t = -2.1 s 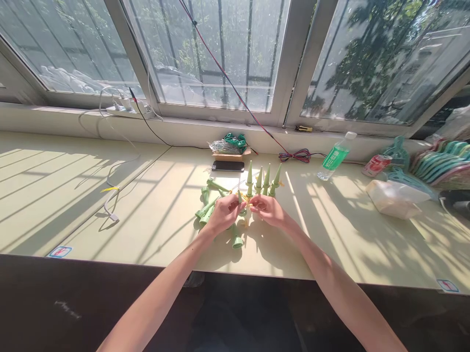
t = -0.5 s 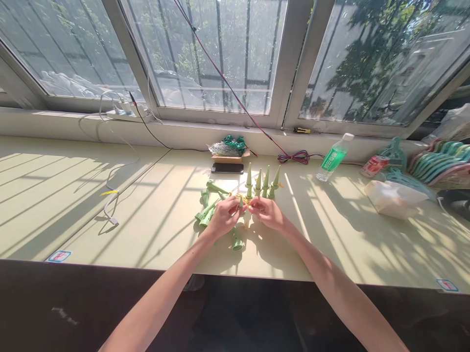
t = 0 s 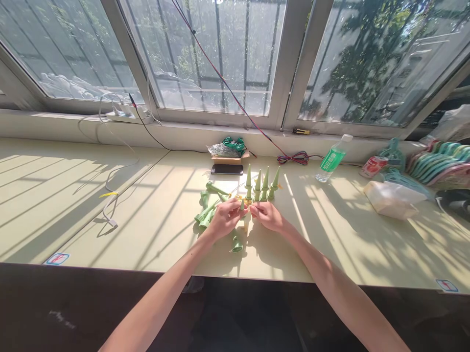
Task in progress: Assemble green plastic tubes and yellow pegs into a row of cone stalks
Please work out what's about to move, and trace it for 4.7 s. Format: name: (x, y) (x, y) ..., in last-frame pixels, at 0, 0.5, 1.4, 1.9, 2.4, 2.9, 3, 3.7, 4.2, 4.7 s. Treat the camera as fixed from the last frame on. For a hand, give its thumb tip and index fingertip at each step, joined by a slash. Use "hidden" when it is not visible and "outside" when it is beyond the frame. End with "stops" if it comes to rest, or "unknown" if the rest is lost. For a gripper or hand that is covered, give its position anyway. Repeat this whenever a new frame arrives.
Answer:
green plastic cone tube: (236, 242) (236, 242) (236, 242) (236, 242) (236, 242) (236, 242) (236, 242) (236, 242) (236, 242) (242, 233)
left hand: (247, 210)/(240, 217) (246, 207)/(241, 215) (247, 211)/(244, 218) (247, 210)/(241, 217) (248, 213)/(247, 214) (247, 207)/(248, 212) (246, 207)/(247, 211) (243, 203)/(240, 214) (241, 202)/(236, 214) (241, 201)/(240, 208)
right hand: (249, 206)/(258, 219) (248, 209)/(251, 211) (249, 208)/(254, 216) (250, 205)/(255, 214) (246, 206)/(250, 212) (274, 191)/(279, 199) (274, 191)/(278, 198) (271, 193)/(271, 191) (230, 235)/(246, 241) (241, 230)/(253, 236)

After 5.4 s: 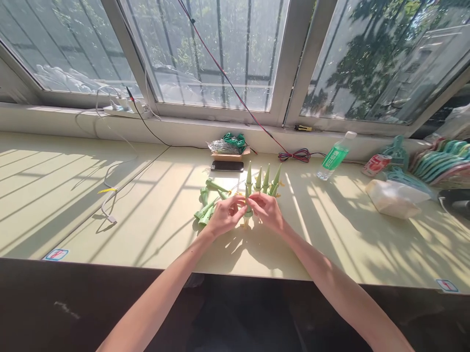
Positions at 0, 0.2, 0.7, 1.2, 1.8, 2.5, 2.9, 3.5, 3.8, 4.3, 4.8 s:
green plastic cone tube: (248, 206) (248, 205) (242, 203) (242, 205) (239, 201) (241, 201) stops
left hand: (247, 208)/(249, 202) (247, 210)/(249, 202) (243, 206)/(242, 203) (242, 206)/(240, 208) (241, 202)/(241, 201) (244, 203)/(242, 201) (245, 203)/(241, 202) (245, 208)/(242, 208) (243, 204)/(240, 205) (245, 208)/(243, 210) (245, 207)/(244, 209)
right hand: (248, 201)/(248, 204) (248, 203)/(247, 204) (249, 207)/(249, 210) (243, 229)/(245, 227) (252, 205)/(250, 211) (255, 204)/(251, 205) (254, 204)/(251, 206) (253, 203)/(255, 213) (251, 203)/(251, 209) (251, 204)/(256, 215) (250, 203)/(256, 216)

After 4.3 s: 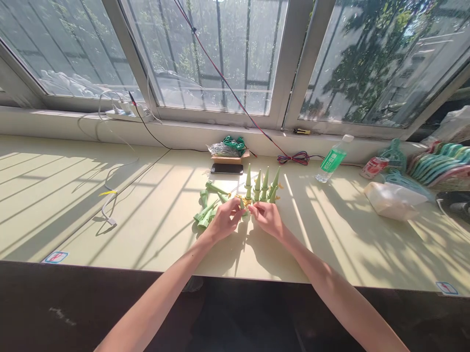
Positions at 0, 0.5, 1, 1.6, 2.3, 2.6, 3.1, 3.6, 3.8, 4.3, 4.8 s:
left hand: (244, 210)/(242, 212) (244, 209)/(243, 211) (242, 209)/(240, 210) (245, 209)/(247, 204) (246, 206)/(242, 210) (248, 209)/(242, 208) (237, 199)/(241, 218) (247, 211)/(246, 216) (250, 218)/(247, 214) (241, 203)/(243, 213) (245, 206)/(245, 219)
right hand: (249, 206)/(255, 217) (249, 205)/(255, 218) (249, 210)/(253, 218) (250, 203)/(257, 216) (252, 204)/(258, 215) (253, 200)/(261, 213) (253, 204)/(254, 214) (254, 203)/(263, 216) (254, 202)/(262, 216) (258, 200)/(261, 211) (254, 205)/(259, 216)

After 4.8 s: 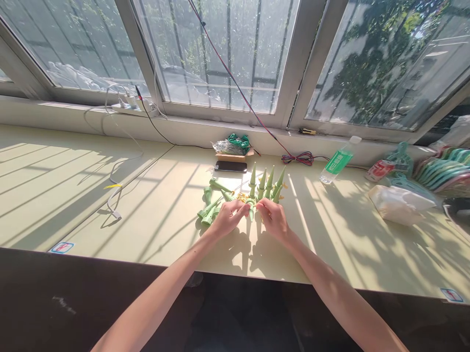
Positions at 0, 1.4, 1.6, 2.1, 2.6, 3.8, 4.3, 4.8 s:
green plastic cone tube: (251, 207) (252, 209) (250, 203) (253, 201) (252, 206) (250, 215) (251, 216) (253, 221)
left hand: (250, 204)/(248, 217) (252, 206)/(246, 215) (254, 213)/(250, 211) (246, 200)/(246, 207) (251, 205)/(248, 214) (253, 207)/(253, 195) (252, 205)/(251, 200) (249, 211)/(249, 212)

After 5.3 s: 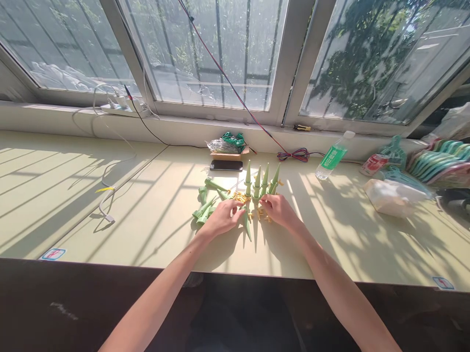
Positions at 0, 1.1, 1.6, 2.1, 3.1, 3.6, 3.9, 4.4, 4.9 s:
green plastic cone tube: (247, 224) (242, 220) (242, 220) (244, 217) (246, 222) (244, 220) (240, 211) (241, 211) (244, 213)
left hand: (245, 210)/(245, 206) (238, 197)/(237, 203) (237, 195)/(241, 198) (249, 202)/(247, 202) (246, 209)/(245, 208) (244, 206)/(246, 204) (242, 198)/(240, 198) stops
right hand: (262, 201)/(261, 206) (257, 203)/(258, 211) (255, 202)/(257, 210) (250, 204)/(249, 201) (257, 199)/(256, 202) (257, 199)/(256, 201) (257, 199)/(255, 199) (255, 200)/(254, 202) (252, 201)/(252, 205)

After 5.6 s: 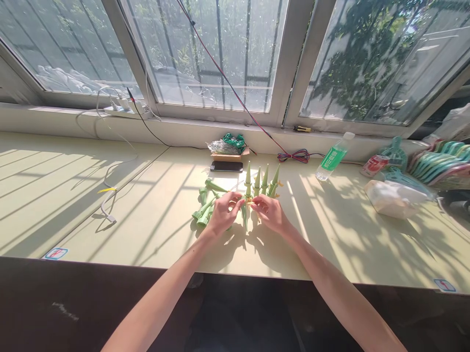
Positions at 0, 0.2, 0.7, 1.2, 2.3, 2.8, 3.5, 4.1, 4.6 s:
green plastic cone tube: (245, 214) (245, 216) (245, 215) (245, 216) (243, 207) (242, 206) (245, 210) (249, 213) (241, 200)
left hand: (244, 200)/(244, 199) (245, 202)/(245, 200) (243, 199)/(243, 199) (245, 201)/(245, 200) (250, 210)/(249, 197) (249, 210)/(247, 196) (249, 211)/(251, 199) (244, 207)/(254, 196) (241, 202)/(244, 199)
right hand: (251, 204)/(253, 207) (252, 202)/(257, 215) (251, 205)/(252, 205) (253, 201)/(256, 216) (252, 201)/(258, 215) (252, 204)/(256, 210) (253, 201)/(260, 215) (256, 197)/(262, 211) unknown

